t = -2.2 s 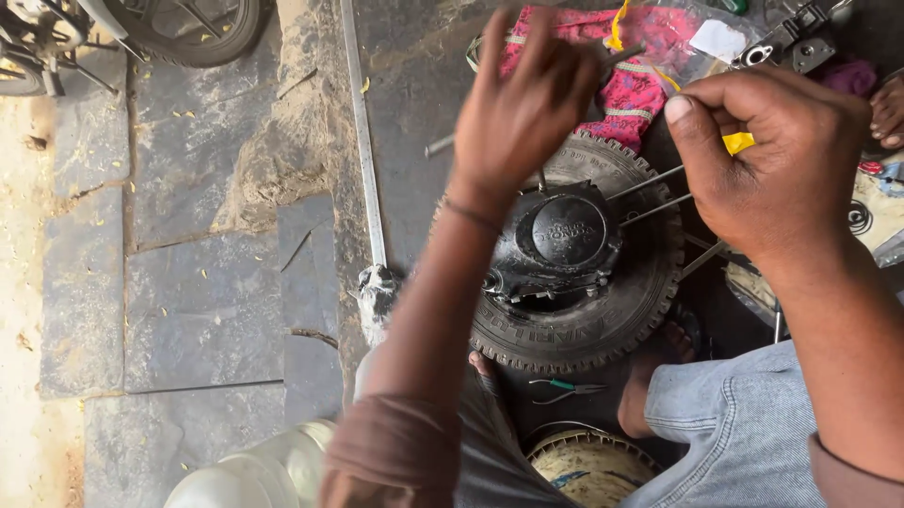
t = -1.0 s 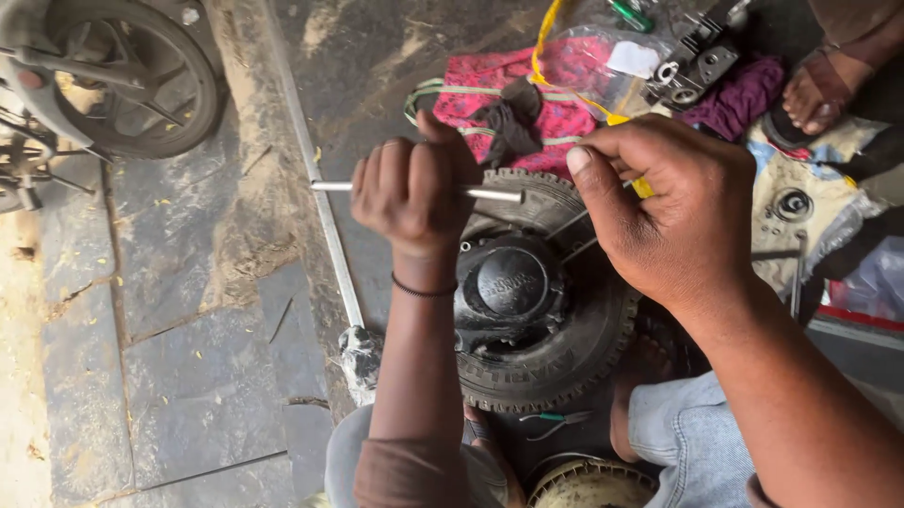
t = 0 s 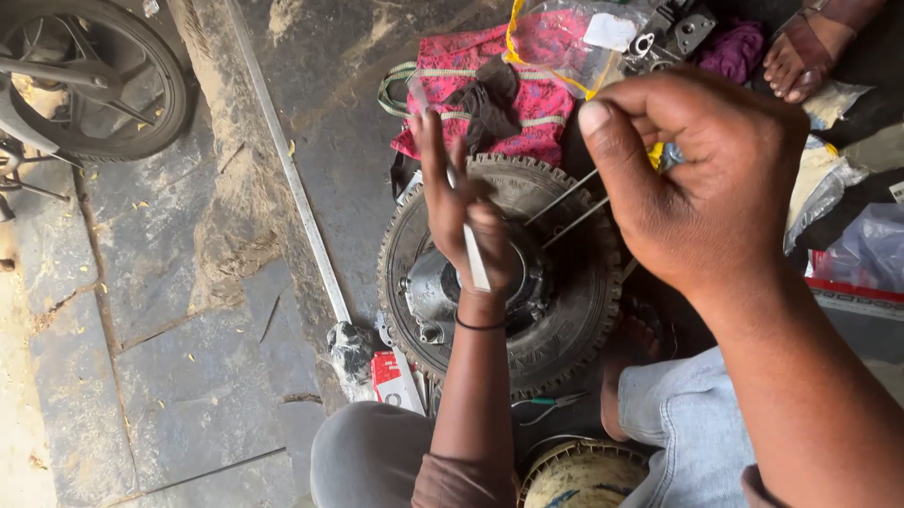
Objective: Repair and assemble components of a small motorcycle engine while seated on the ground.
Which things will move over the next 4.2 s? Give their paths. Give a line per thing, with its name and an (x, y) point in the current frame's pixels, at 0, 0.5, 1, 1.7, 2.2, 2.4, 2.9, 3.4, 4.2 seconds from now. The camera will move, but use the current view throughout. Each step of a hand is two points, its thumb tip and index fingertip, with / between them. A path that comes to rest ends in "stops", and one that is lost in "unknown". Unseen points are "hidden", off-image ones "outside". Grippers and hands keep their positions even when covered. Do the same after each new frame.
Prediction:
metal T-handle socket wrench: (452, 189) (474, 169) (479, 144) (489, 169) (479, 148) (477, 162) (498, 160) (489, 157) (491, 166)
left hand: (485, 212)/(489, 188) (479, 130)/(496, 122) (490, 121)/(489, 108) (517, 134)/(503, 145) (486, 142)/(484, 122) (525, 157)/(507, 144) (516, 139)/(516, 121) (486, 128)/(513, 124) (488, 135)/(518, 132)
right hand: (598, 107)/(604, 128) (595, 107)/(602, 128) (594, 115)/(603, 132) (587, 117)/(600, 135) (590, 123)/(599, 138) (615, 121)/(609, 134) (597, 122)/(600, 134) (642, 139)/(639, 139) (644, 121)/(641, 116)

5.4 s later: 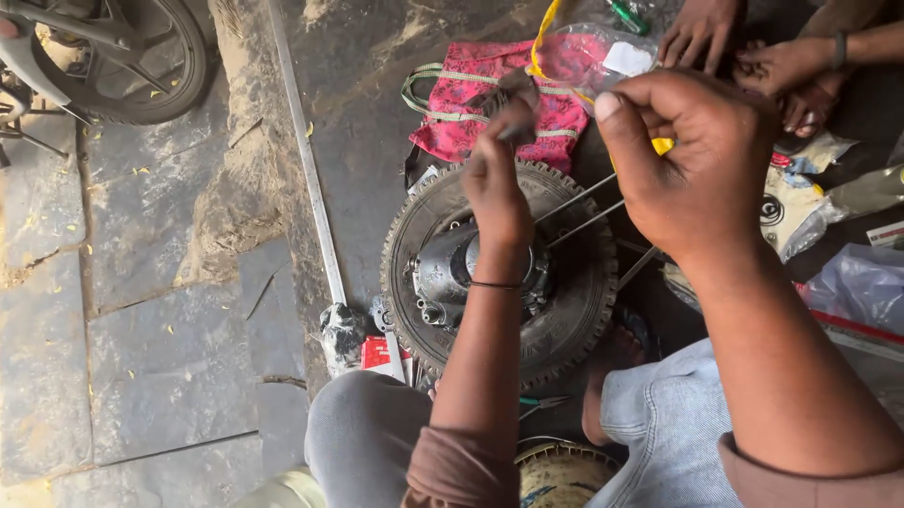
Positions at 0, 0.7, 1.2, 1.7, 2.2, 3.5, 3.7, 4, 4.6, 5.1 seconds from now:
metal T-handle socket wrench: (511, 134) (518, 138) (518, 131) (499, 135) (512, 124) (519, 143) (576, 170) (573, 219) (575, 258) (575, 221)
left hand: (510, 128)/(521, 95) (537, 110)/(541, 120) (494, 117)/(526, 118) (549, 129)/(550, 104) (549, 112)/(545, 96) (542, 120)/(548, 124) (617, 147)/(603, 146) (614, 221)/(604, 221) (605, 241)/(625, 247) (543, 167)/(593, 208)
right hand: (605, 90)/(614, 104) (591, 98)/(603, 116) (579, 119)/(586, 128) (598, 108)/(599, 119) (608, 105)/(608, 121) (624, 98)/(627, 114) (658, 78)/(656, 117) (686, 89)/(667, 123) (668, 115)/(660, 133) (597, 245)/(543, 223)

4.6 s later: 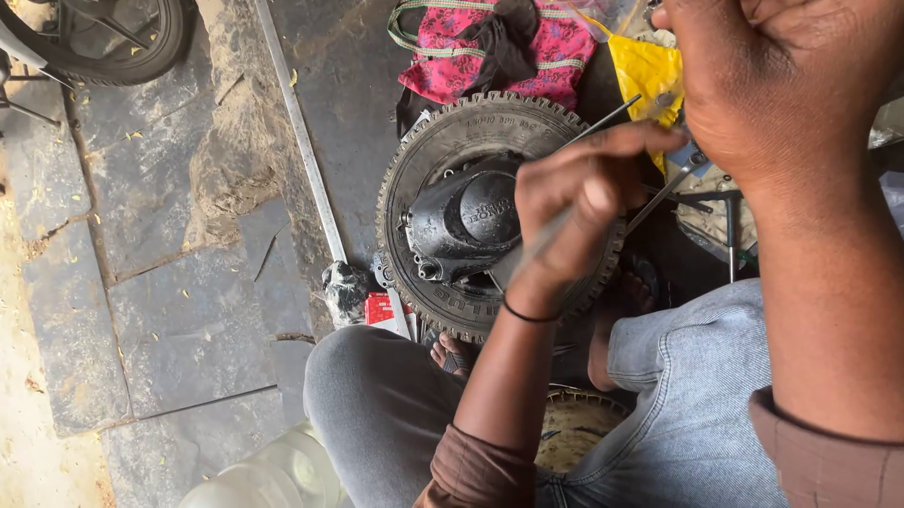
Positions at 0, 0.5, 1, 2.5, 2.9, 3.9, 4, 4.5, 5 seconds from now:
metal T-handle socket wrench: (572, 212) (572, 172) (643, 167) (619, 156) (604, 170) (613, 165) (613, 155) (617, 154) (637, 137)
left hand: (604, 188)/(628, 196) (532, 112)/(592, 156) (616, 203)/(611, 187) (601, 182)/(592, 158) (602, 187)/(598, 159) (603, 189)/(599, 160) (599, 184)/(599, 154) (604, 186)/(607, 148) (605, 183)/(606, 149)
right hand: (674, 31)/(666, 55) (595, 195)/(533, 174) (613, 150)/(666, 122) (668, 175)/(706, 139) (629, 175)/(576, 153) (593, 171)/(611, 116) (603, 183)/(657, 143) (581, 182)/(583, 119) (589, 132)/(589, 92)

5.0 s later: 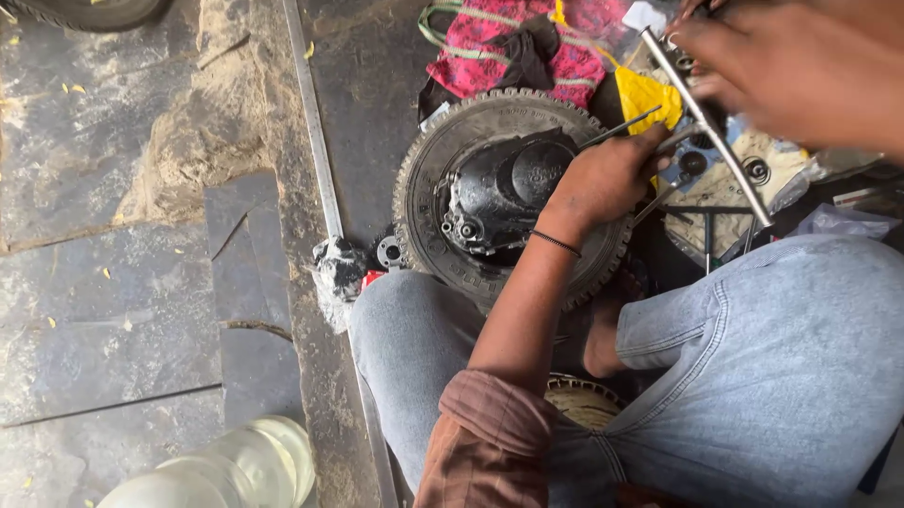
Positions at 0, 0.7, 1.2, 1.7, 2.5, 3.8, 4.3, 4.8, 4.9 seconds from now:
metal T-handle socket wrench: (698, 130) (695, 136) (683, 141) (702, 146) (677, 181) (660, 169) (635, 164) (661, 166) (648, 162)
left hand: (664, 165)/(666, 140) (660, 170)/(665, 140) (659, 172)/(662, 143) (647, 172)/(642, 164) (617, 210)/(624, 201) (644, 191)/(642, 174) (626, 189)/(633, 156) (642, 188)/(639, 165) (642, 187)/(640, 164)
right hand: (696, 101)/(692, 75) (716, 152)/(690, 98) (725, 148)/(691, 116) (722, 132)/(728, 118) (702, 169)/(682, 157) (680, 173)/(646, 133) (641, 187)/(684, 216) (682, 179)/(644, 136) (694, 177)/(646, 138)

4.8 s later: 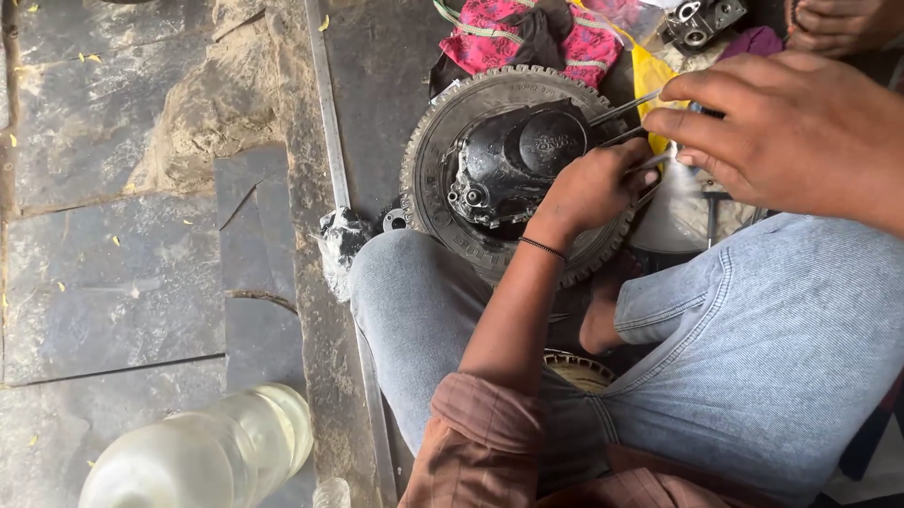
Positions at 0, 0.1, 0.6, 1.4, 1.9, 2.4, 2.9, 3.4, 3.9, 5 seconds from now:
metal T-handle socket wrench: (672, 155) (660, 151) (673, 165) (666, 164) (667, 164) (630, 173) (629, 172) (624, 167) (616, 145) (634, 141)
left hand: (652, 179)/(650, 156) (652, 178)/(651, 155) (655, 184)/(651, 163) (642, 186)/(637, 174) (638, 183)/(629, 174) (597, 195)/(600, 184) (599, 197)/(602, 182) (603, 192)/(606, 171) (615, 166)/(603, 149) (621, 169)/(620, 151)
right hand: (694, 166)/(657, 123) (706, 165)/(659, 124) (715, 144)/(641, 132) (680, 168)/(639, 122) (694, 152)/(643, 155) (654, 165)/(613, 163) (650, 168)/(609, 166) (656, 175)/(603, 163) (624, 160)/(669, 177) (652, 142)/(633, 119)

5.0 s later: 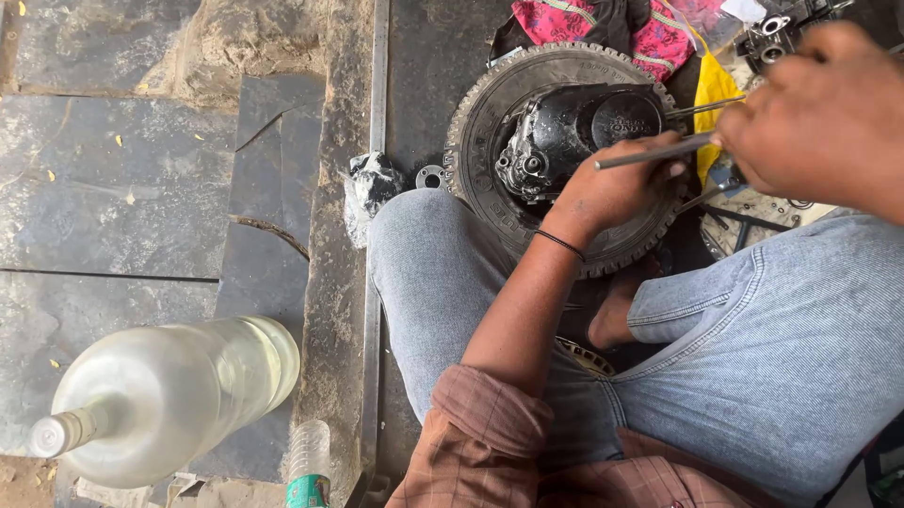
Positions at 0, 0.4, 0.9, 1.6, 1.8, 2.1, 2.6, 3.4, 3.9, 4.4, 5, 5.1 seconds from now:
metal T-handle socket wrench: (706, 141) (684, 165) (679, 149) (687, 158) (669, 161) (681, 160) (664, 165) (648, 159) (620, 168) (666, 135) (667, 123) (654, 134)
left hand: (682, 169)/(683, 152) (678, 180)/(672, 155) (663, 176)/(664, 149) (665, 180)/(663, 152) (657, 185)/(663, 157) (654, 187)/(655, 171) (640, 186)/(641, 171) (608, 186)/(609, 171) (624, 183)/(611, 176) (651, 144)/(637, 129) (641, 155)/(636, 136) (638, 157)/(640, 130)
right hand: (732, 142)/(716, 116) (725, 168)/(671, 142) (696, 167)/(735, 203) (717, 167)/(668, 139) (674, 176)/(717, 163) (707, 153)/(646, 123) (688, 159)/(651, 152) (651, 148)/(626, 141) (628, 184)/(653, 156) (698, 137)/(723, 156) (667, 131)/(705, 152) (658, 124)/(691, 151)

